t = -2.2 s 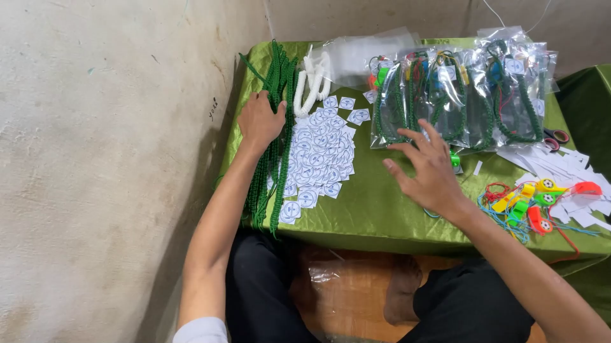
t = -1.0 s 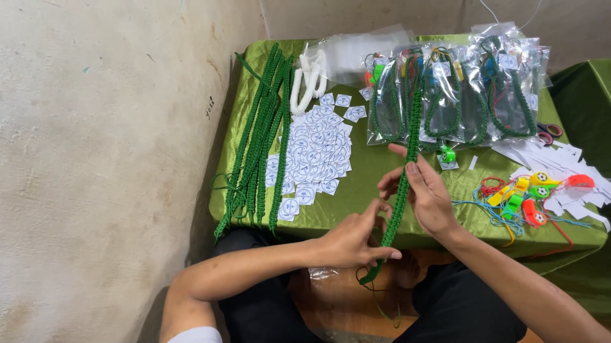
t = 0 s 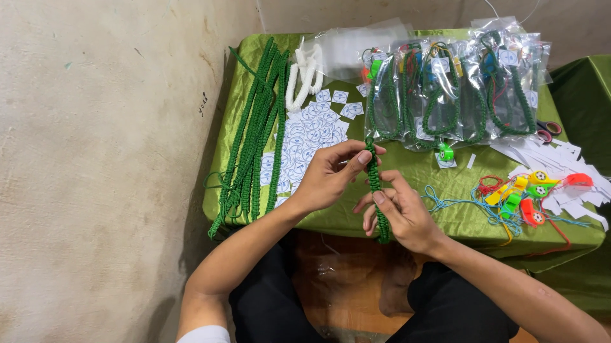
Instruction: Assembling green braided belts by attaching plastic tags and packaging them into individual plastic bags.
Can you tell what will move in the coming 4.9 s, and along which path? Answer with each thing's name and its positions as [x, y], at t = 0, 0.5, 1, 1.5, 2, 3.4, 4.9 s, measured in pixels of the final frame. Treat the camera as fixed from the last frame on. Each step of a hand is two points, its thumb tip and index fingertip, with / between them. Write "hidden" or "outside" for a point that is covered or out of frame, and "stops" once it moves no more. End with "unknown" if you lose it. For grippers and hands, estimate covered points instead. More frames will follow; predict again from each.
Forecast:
green braided belt: [378, 198] [381, 198] [381, 190] [394, 181] [395, 181] [398, 189] [403, 187]
left hand: [368, 154]/[380, 151] [376, 164]/[387, 167] [365, 151]/[379, 154] [352, 137]/[363, 133] [354, 138]/[363, 128] [349, 151]/[351, 135] [359, 182]/[361, 162]
right hand: [380, 192]/[369, 180] [390, 183]/[365, 183] [387, 184]/[362, 182] [392, 183]/[379, 158] [391, 184]/[381, 158] [388, 193]/[381, 171] [400, 190]/[397, 175]

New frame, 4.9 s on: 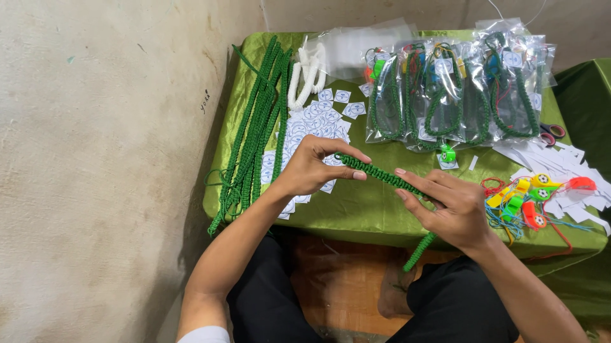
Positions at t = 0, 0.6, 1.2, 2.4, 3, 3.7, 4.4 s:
green braided belt: [406, 186] [403, 188] [405, 187] [381, 180] [391, 167] [396, 200] [395, 204]
left hand: [361, 180]/[364, 160] [350, 191]/[354, 176] [344, 191]/[349, 173] [345, 184]/[348, 167] [331, 169]/[335, 153] [337, 190]/[343, 178] [341, 196]/[351, 180]
right hand: [402, 189]/[400, 174] [411, 188]/[406, 178] [416, 193]/[414, 177] [381, 182]/[377, 170] [398, 172]/[393, 155] [398, 202]/[397, 189] [399, 203]/[401, 192]

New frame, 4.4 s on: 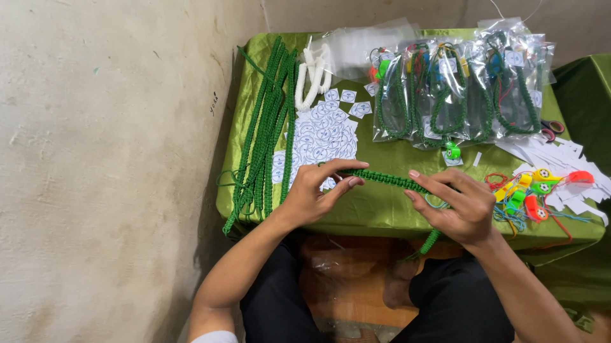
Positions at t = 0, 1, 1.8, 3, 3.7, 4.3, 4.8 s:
green braided belt: [409, 184] [409, 172] [413, 168] [407, 168] [400, 169] [391, 172] [384, 162]
left hand: [356, 178]/[366, 162] [354, 180]/[362, 162] [345, 171]/[360, 155] [361, 173]/[371, 154] [365, 178]/[373, 151] [367, 180]/[376, 164] [359, 169]/[366, 151]
right hand: [411, 185]/[413, 173] [421, 179]/[420, 163] [424, 177]/[427, 158] [418, 180]/[422, 159] [417, 181]/[420, 161] [416, 186]/[416, 165] [421, 180]/[426, 159]

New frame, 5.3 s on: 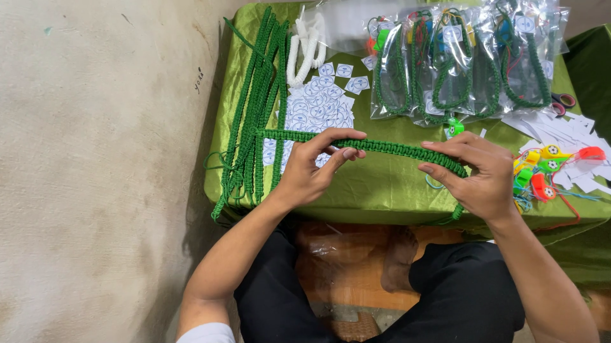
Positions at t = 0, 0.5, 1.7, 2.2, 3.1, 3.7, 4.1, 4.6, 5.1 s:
green braided belt: [380, 147] [372, 140] [370, 158] [366, 153] [363, 154] [361, 153] [366, 162] [359, 155] [361, 161]
left hand: [356, 153]/[363, 134] [352, 155]/[358, 125] [369, 168]/[378, 147] [360, 163]/[372, 142] [363, 165]/[374, 143] [363, 165]/[373, 143] [374, 173]/[383, 153] [364, 167]/[373, 145] [373, 173]/[386, 153]
right hand: [422, 170]/[427, 144] [427, 166]/[433, 143] [415, 175]/[413, 151] [425, 175]/[424, 149] [420, 176]/[420, 151] [418, 174]/[418, 151] [408, 181]/[405, 158] [415, 177]/[415, 152] [410, 179]/[410, 157]

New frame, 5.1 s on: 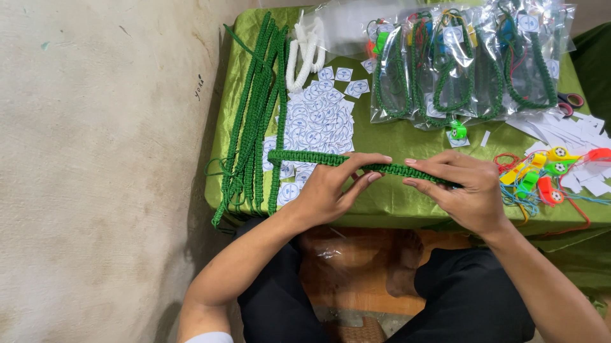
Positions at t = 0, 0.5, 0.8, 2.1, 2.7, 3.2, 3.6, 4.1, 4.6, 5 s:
green braided belt: [361, 167] [352, 156] [351, 158] [347, 156] [344, 152] [343, 150] [342, 148] [339, 149] [333, 155] [333, 156]
left hand: [373, 179]/[385, 159] [359, 168]/[371, 149] [368, 175]/[372, 151] [358, 168]/[366, 148] [355, 165]/[363, 146] [354, 163]/[362, 142] [352, 160]/[359, 139] [355, 159]/[357, 144] [349, 154]/[345, 171] [352, 156]/[347, 173]
right hand: [411, 184]/[410, 162] [419, 180]/[420, 157] [416, 181]/[418, 161] [419, 179]/[421, 155] [423, 177]/[424, 153] [431, 177]/[429, 155] [440, 179]/[435, 155] [447, 174]/[442, 150] [437, 178]/[439, 153] [438, 172]/[441, 152]

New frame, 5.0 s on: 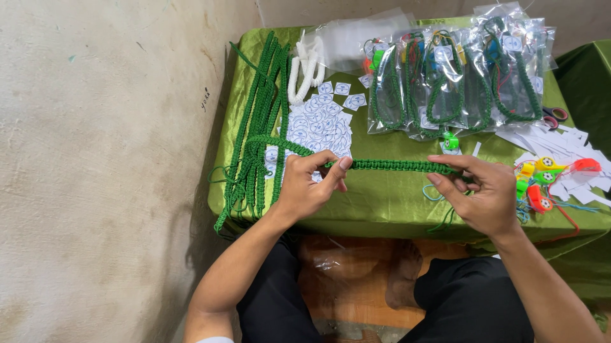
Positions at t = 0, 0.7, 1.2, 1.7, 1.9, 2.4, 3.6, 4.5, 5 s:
green braided belt: [332, 163] [332, 163] [327, 162] [331, 166] [332, 164] [327, 159] [326, 173] [343, 176] [358, 187]
left hand: [350, 163]/[346, 179] [352, 164]/[348, 178] [364, 174]/[362, 183] [376, 184]/[372, 185] [374, 184]/[369, 176] [369, 172]/[355, 165] [353, 170]/[337, 192] [364, 176]/[365, 184] [371, 187]/[367, 198]
right hand: [432, 179]/[434, 160] [433, 180]/[434, 160] [412, 184]/[413, 164] [397, 186]/[392, 179] [405, 183]/[401, 176] [427, 179]/[422, 164] [422, 183]/[419, 163] [404, 188]/[400, 179] [398, 200]/[397, 181]

